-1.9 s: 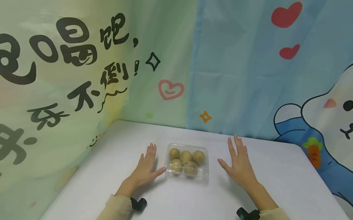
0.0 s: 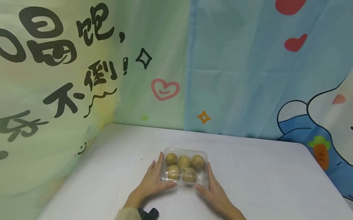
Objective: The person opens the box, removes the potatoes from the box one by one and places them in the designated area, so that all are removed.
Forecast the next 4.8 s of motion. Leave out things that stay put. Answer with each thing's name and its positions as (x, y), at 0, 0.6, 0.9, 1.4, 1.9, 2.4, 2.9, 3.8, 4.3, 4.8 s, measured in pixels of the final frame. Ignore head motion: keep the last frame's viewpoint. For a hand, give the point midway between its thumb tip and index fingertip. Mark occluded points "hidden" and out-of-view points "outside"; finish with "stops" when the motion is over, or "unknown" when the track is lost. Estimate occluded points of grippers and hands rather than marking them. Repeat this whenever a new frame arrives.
right hand: (206, 170) (208, 169) (208, 169) (207, 166) (202, 168) (202, 164) (202, 161) (203, 159) (203, 157) (203, 156)

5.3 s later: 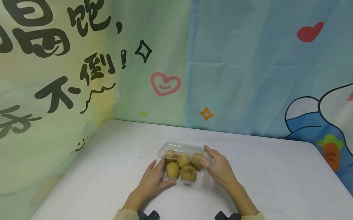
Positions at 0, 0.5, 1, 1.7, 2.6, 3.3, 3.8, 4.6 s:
right hand: (206, 150) (209, 146) (216, 141) (204, 148) (200, 160) stops

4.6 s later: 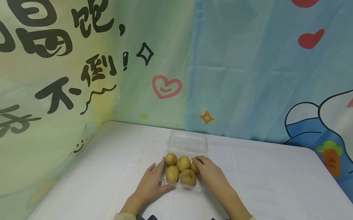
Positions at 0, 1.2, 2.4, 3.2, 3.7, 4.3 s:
round yellow potato: (196, 166) (196, 166) (198, 165) (201, 161) (204, 163) (218, 158)
right hand: (200, 163) (200, 165) (201, 163) (205, 160) (208, 160) (221, 156)

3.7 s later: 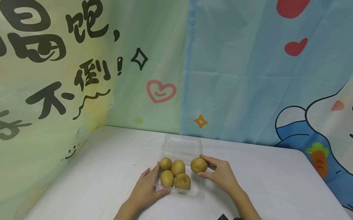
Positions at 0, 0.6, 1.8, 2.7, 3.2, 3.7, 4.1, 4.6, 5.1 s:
round yellow potato: (199, 166) (212, 161) (236, 159) (232, 162) (227, 164) stops
right hand: (203, 163) (215, 158) (240, 155) (235, 159) (230, 161) (231, 160) (231, 159) (234, 157) (230, 151)

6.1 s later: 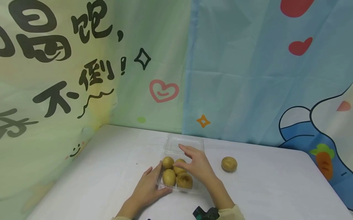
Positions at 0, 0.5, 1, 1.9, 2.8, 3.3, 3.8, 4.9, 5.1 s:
right hand: (181, 153) (170, 158) (169, 160) (170, 160) (172, 162) (171, 160) (170, 162) stops

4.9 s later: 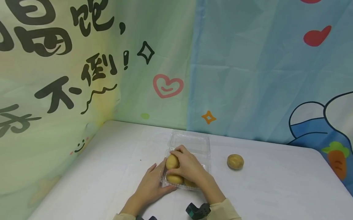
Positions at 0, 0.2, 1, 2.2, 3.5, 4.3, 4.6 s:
oval yellow potato: (173, 163) (173, 162) (172, 162) (172, 161) (188, 159) (210, 163) (220, 162)
right hand: (173, 160) (173, 160) (174, 161) (176, 159) (192, 156) (214, 160) (223, 160)

